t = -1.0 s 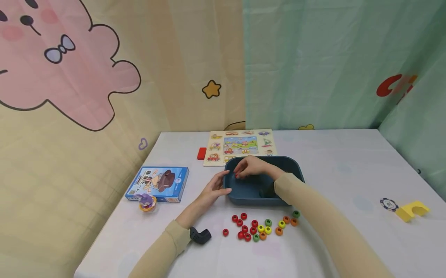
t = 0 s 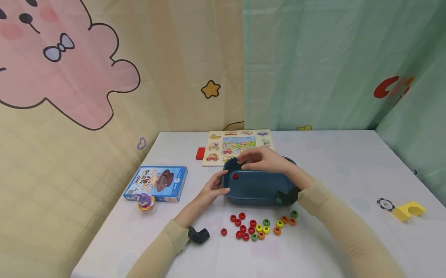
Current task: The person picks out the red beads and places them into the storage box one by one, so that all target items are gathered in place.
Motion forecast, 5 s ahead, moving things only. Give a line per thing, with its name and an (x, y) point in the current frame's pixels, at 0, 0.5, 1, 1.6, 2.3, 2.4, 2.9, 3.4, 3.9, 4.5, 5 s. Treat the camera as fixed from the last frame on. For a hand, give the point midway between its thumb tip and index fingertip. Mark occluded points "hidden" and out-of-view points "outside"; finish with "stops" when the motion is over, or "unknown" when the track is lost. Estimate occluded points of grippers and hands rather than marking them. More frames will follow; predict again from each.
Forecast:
red bead: (253, 223) (253, 223) (253, 223) (251, 221) (248, 176) (244, 162) (236, 163) (240, 172) (241, 175) stops
right hand: (238, 166) (248, 222) (249, 223) (248, 223) (246, 178) (243, 165) (234, 162) (237, 172) (237, 174) (236, 164) (248, 219)

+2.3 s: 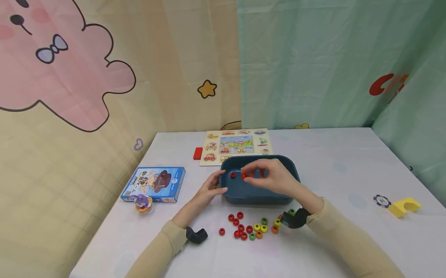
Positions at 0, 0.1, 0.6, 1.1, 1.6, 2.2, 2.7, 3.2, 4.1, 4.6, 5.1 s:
red bead: (245, 175) (241, 162) (234, 163) (237, 171) (238, 174) stops
red bead: (249, 229) (249, 229) (249, 229) (249, 229) (249, 229) (249, 229) (249, 229) (249, 229) (248, 228) (252, 213) (245, 161)
right hand: (243, 177) (240, 164) (231, 162) (234, 171) (234, 174) (233, 164) (246, 218) (245, 229) (246, 229) (251, 216) (243, 162)

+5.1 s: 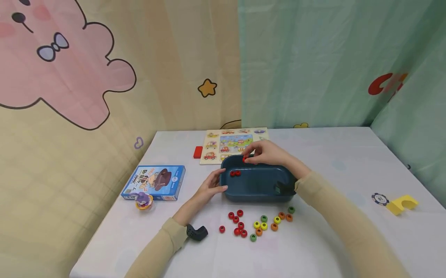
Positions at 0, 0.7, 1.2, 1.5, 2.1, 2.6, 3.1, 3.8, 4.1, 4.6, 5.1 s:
red bead: (245, 159) (243, 172) stops
red bead: (240, 213) (240, 213) (240, 213) (240, 213) (240, 213) (240, 213) (240, 213) (239, 212) (242, 212) (246, 168) (246, 161)
right hand: (244, 160) (241, 172) (240, 173) (240, 173) (239, 170) (239, 211) (238, 212) (238, 215) (239, 214) (246, 171) (244, 161)

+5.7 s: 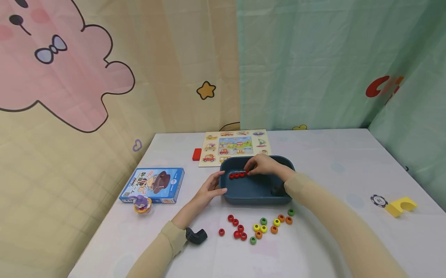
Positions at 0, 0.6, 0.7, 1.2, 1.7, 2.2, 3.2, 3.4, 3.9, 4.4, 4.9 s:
red bead: (240, 228) (240, 228) (240, 228) (240, 228) (240, 228) (240, 228) (248, 206) (252, 181) (253, 169) (252, 173) (252, 174)
right hand: (245, 173) (246, 172) (247, 170) (241, 182) (238, 225) (237, 231) (246, 208) (250, 183) (251, 169) (250, 174) (249, 173)

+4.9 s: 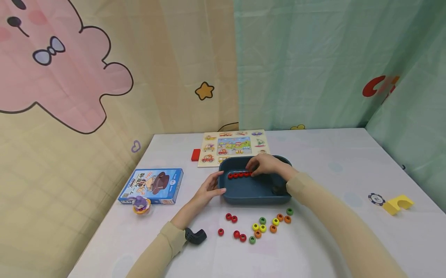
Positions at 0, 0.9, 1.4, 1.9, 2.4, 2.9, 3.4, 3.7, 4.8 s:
red bead: (234, 219) (234, 219) (234, 219) (233, 219) (234, 218) (230, 170) (230, 173) (230, 179) (230, 182)
right hand: (247, 172) (232, 216) (230, 224) (231, 222) (231, 221) (229, 173) (227, 173) (226, 179) (235, 227)

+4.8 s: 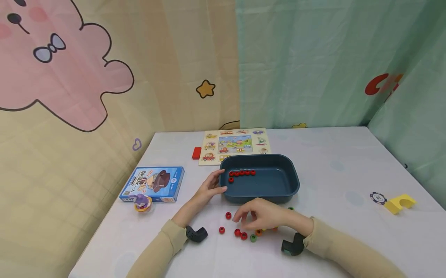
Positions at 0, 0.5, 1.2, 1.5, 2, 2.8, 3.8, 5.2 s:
red bead: (238, 232) (237, 232) (243, 190) (239, 170) (237, 178) stops
red bead: (244, 236) (244, 236) (244, 236) (244, 236) (244, 236) (244, 236) (244, 236) (247, 172)
right hand: (236, 226) (233, 234) (239, 191) (236, 170) (234, 177) (236, 170) (241, 234) (245, 173)

